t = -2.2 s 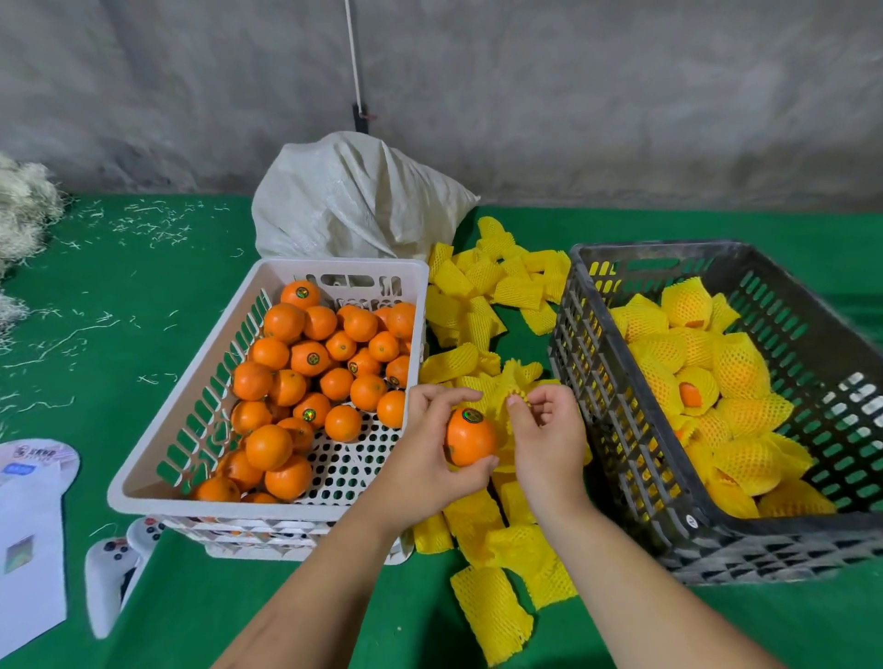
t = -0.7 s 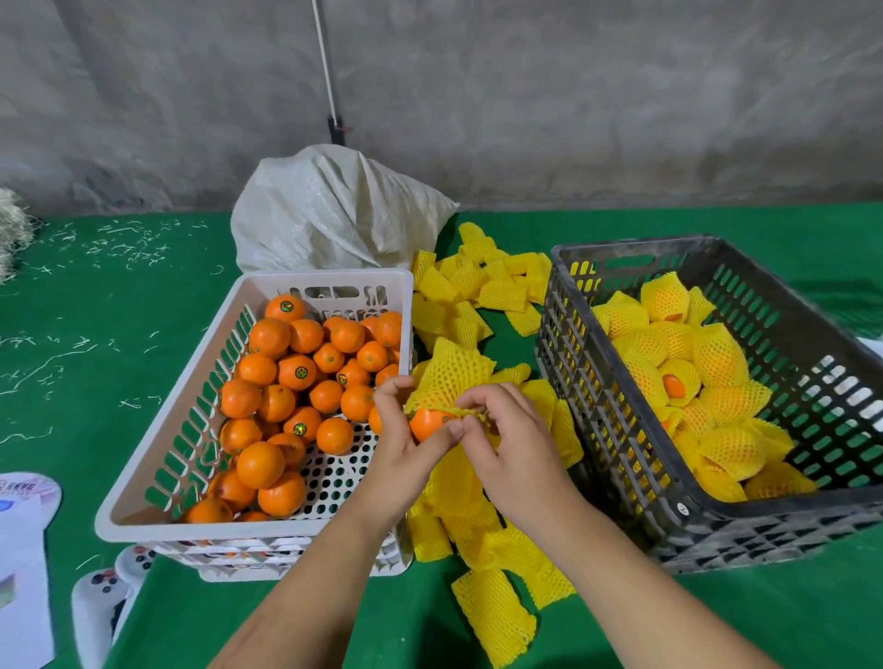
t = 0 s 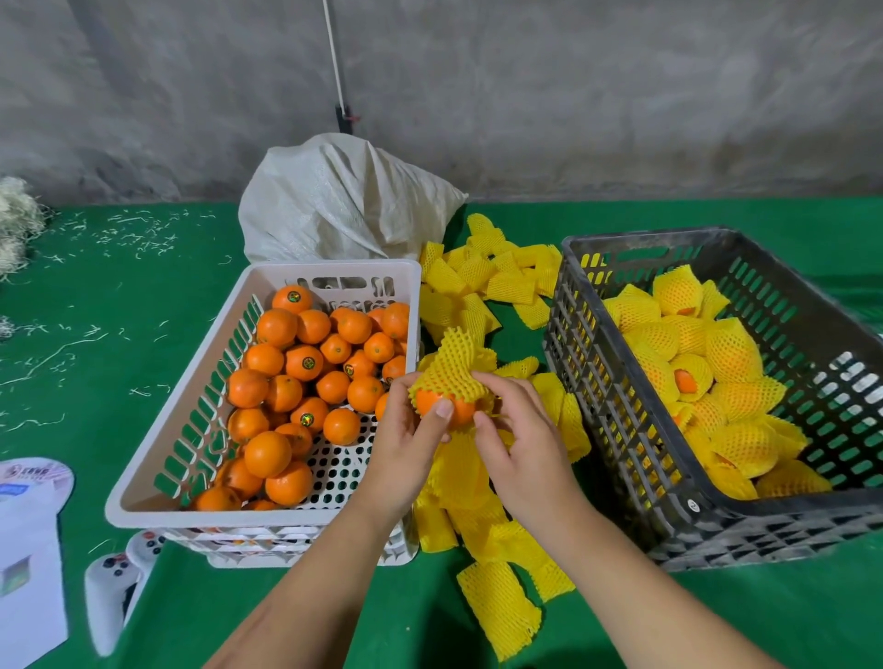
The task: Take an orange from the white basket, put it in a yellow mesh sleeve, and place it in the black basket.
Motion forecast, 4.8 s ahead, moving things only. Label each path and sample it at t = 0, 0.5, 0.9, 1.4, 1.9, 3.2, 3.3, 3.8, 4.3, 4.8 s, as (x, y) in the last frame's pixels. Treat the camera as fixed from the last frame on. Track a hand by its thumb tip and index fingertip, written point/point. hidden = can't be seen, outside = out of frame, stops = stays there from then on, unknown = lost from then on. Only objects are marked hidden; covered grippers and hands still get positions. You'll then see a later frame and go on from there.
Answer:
orange with sticker: (446, 400) (446, 401) (468, 401) (450, 394) (454, 397) (702, 306) (726, 303) stops
yellow mesh sleeve: (451, 370) (454, 375) (471, 371) (457, 375) (454, 395) (702, 305) (729, 304) stops
orange: (388, 408) (388, 408) (388, 408) (388, 408) (388, 408) (388, 408) (388, 408) (388, 408) (400, 423) (373, 347)
yellow mesh sleeve: hidden hidden hidden hidden hidden (519, 401) (519, 401) (519, 401) (481, 396) (487, 387)
left hand: (454, 395)/(442, 378) (478, 412)/(440, 367) (484, 419)/(458, 371) (470, 408)/(446, 365) (464, 416)/(409, 343) (480, 419)/(463, 368) (472, 411)/(464, 372) (399, 417)/(386, 364) (383, 439)/(400, 390) (393, 351)/(345, 321)
right hand: (478, 411)/(474, 371) (485, 399)/(479, 380) (499, 393)/(493, 369) (494, 407)/(475, 367) (428, 426)/(462, 381) (603, 324)/(659, 294) (569, 348)/(600, 291) (500, 486)/(500, 460) (486, 424)/(492, 392) (515, 395)/(506, 374)

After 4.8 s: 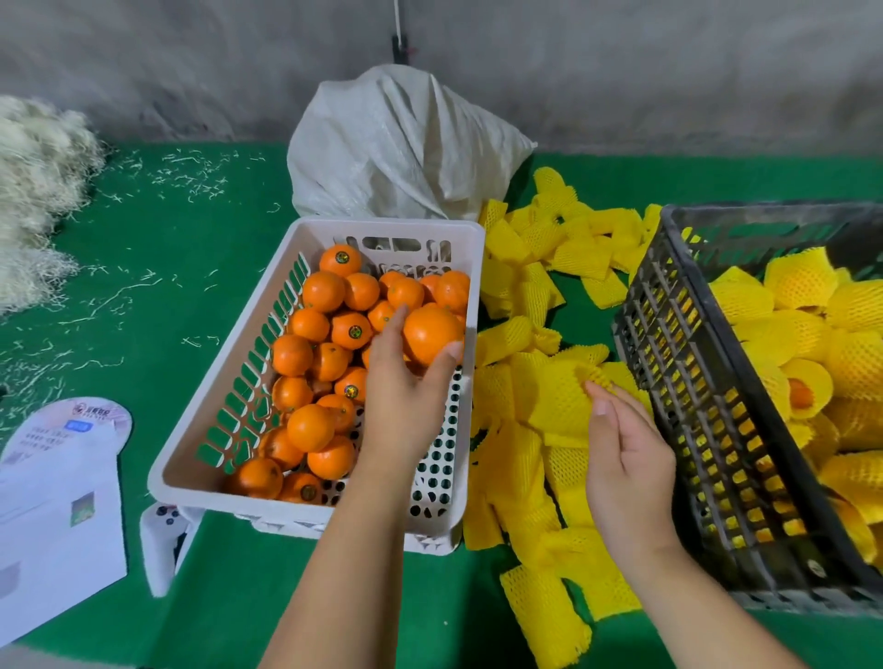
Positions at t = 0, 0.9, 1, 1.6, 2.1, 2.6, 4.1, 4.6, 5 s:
orange: (433, 335) (571, 470) (572, 470) (566, 443) (548, 423) (561, 425) (549, 418) (541, 401) (568, 413)
yellow mesh sleeve: (568, 397) (581, 402) (583, 402) (610, 381) (587, 389) (569, 398) (557, 399) (542, 394) (569, 408)
left hand: (455, 340)/(401, 298) (577, 468)/(580, 413) (579, 470)/(582, 412) (586, 457)/(557, 394) (552, 455)/(535, 380) (565, 456)/(538, 384) (571, 441)/(523, 399) (552, 449)/(519, 380) (553, 458)/(544, 392)
right hand: (598, 405)/(589, 379) (572, 394)/(576, 383) (587, 402)/(585, 390) (604, 413)/(602, 400) (569, 460)/(586, 424) (597, 443)/(599, 400) (604, 465)/(602, 455) (581, 463)/(575, 444) (533, 442)/(599, 386)

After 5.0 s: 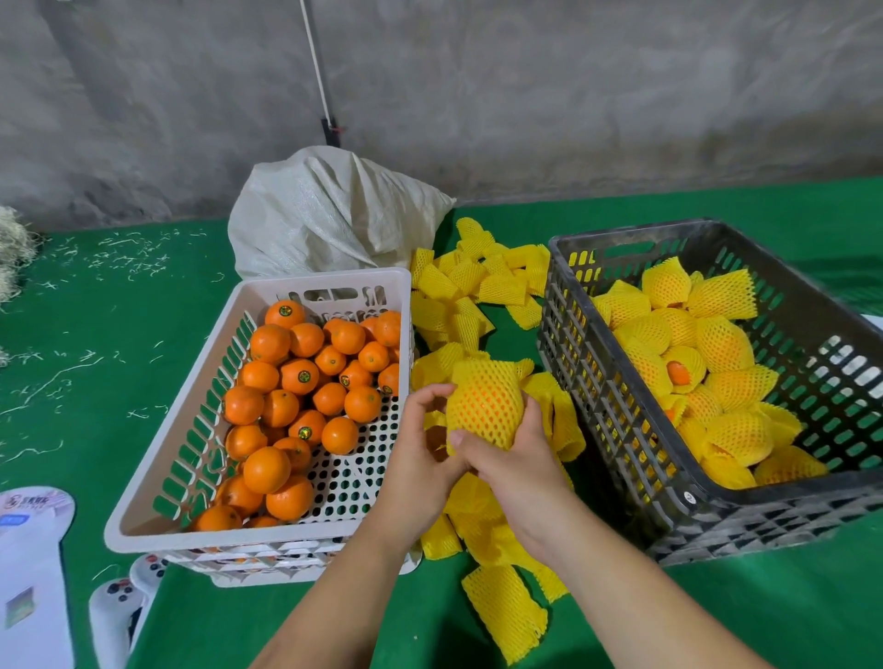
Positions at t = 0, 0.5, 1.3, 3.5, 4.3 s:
orange: (486, 407) (675, 285) (723, 398) stops
yellow mesh sleeve: (486, 403) (673, 281) (724, 393) stops
orange: (339, 435) (339, 435) (339, 435) hidden (468, 457)
yellow mesh sleeve: (525, 544) (525, 544) (520, 486) (364, 375) (491, 415)
left hand: (476, 445)/(457, 388) (449, 414)/(421, 371) (501, 480)/(505, 456) (363, 415)/(344, 411) (476, 465)/(482, 428)
right hand: (448, 426)/(503, 379) (612, 335)/(694, 271) (512, 510)/(507, 494) (348, 449)/(363, 390) (492, 424)/(507, 415)

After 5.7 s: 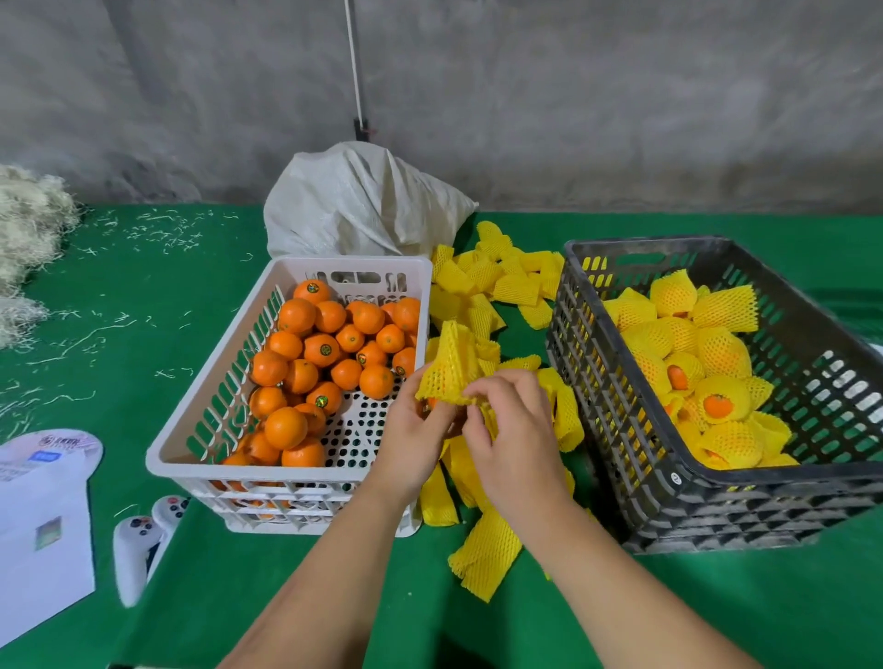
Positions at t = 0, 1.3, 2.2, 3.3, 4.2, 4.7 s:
orange: (446, 389) (453, 365) (441, 359) (682, 341) stops
yellow mesh sleeve: (451, 366) (453, 354) (442, 351) (679, 338) stops
orange: (375, 381) (375, 381) (375, 381) (375, 381) (375, 377) (380, 399)
yellow mesh sleeve: (517, 407) (517, 407) (517, 407) (517, 407) (497, 391) (465, 364)
left hand: (462, 399)/(461, 368) (472, 405)/(438, 362) (465, 394)/(432, 354) (447, 387)/(443, 357) (362, 404)/(368, 362) (392, 400)/(372, 379)
right hand: (472, 409)/(469, 388) (467, 413)/(486, 378) (489, 390)/(480, 372) (584, 353)/(636, 299) (510, 385)/(501, 378) (493, 393)/(478, 370)

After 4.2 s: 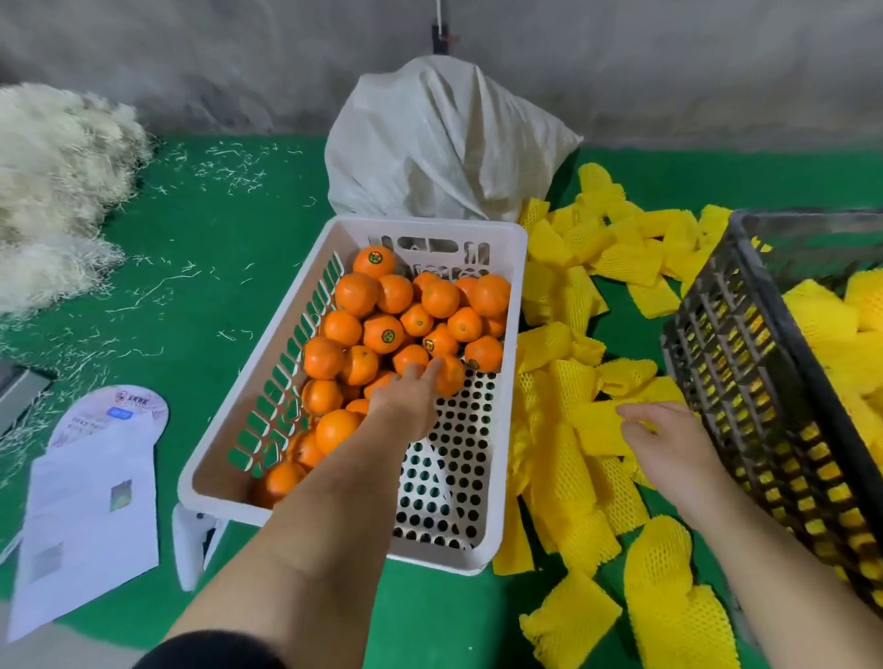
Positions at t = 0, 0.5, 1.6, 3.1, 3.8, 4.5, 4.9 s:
orange: (444, 375) (448, 401) (603, 478) (586, 454) (574, 445) (543, 430) (598, 465)
yellow mesh sleeve: (607, 426) (576, 398) (655, 485) (603, 429) (600, 448) (549, 432) (604, 467)
left hand: (428, 405)/(437, 353) (463, 402)/(440, 371) (623, 487)/(597, 420) (604, 472)/(562, 389) (571, 441)/(549, 391) (559, 462)/(511, 376) (590, 475)/(547, 371)
right hand: (627, 420)/(613, 406) (609, 445)/(594, 416) (647, 459)/(636, 445) (647, 446)/(628, 430) (637, 478)/(617, 454) (573, 507)/(572, 493) (536, 485)/(619, 413)

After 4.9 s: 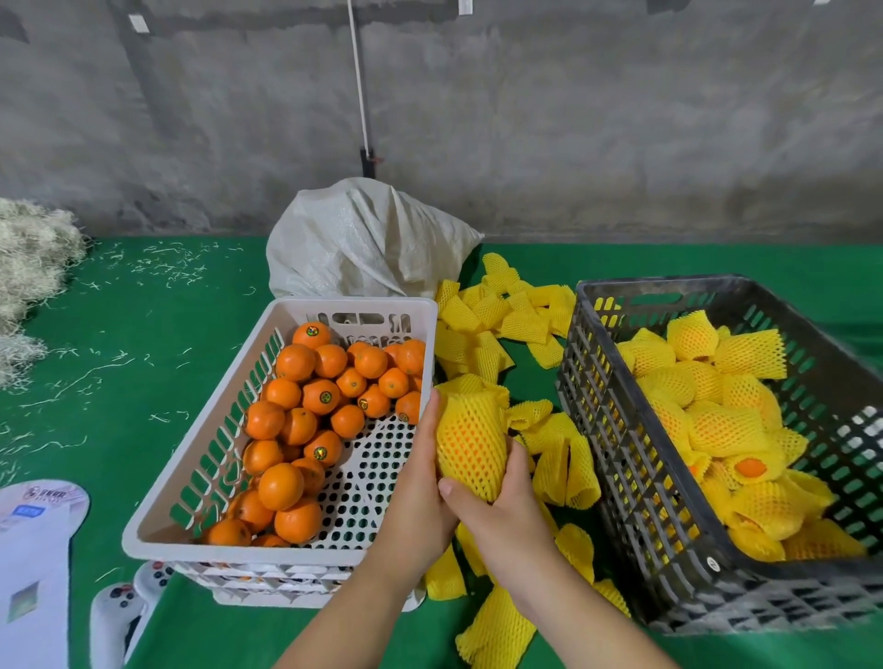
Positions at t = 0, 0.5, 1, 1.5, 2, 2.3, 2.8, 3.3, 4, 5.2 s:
orange: (470, 441) (554, 446) (739, 387) (721, 390) stops
yellow mesh sleeve: (470, 437) (553, 441) (739, 385) (721, 390) stops
orange: (280, 486) (280, 486) (280, 486) (280, 486) (284, 480) (330, 450) (463, 451) (486, 484) (455, 452) (458, 440)
yellow mesh sleeve: (574, 552) (574, 552) (574, 552) (574, 552) (526, 525) (518, 493) (525, 452) (505, 439) (487, 434) (470, 406)
left hand: (482, 468)/(439, 388) (489, 490)/(446, 398) (480, 465)/(474, 418) (391, 445)/(385, 416) (294, 519)/(314, 469) (345, 461)/(348, 420) (484, 459)/(465, 417) (497, 483)/(502, 443) (489, 463)/(456, 414) (474, 454)/(441, 405)
right hand: (439, 476)/(498, 420) (516, 480)/(571, 431) (664, 386)/(725, 374) (535, 510)/(537, 463) (527, 522)/(519, 490) (527, 451)/(512, 446) (540, 435)/(544, 409) (504, 445)/(510, 433) (493, 452)/(486, 436) (481, 445)/(495, 417)

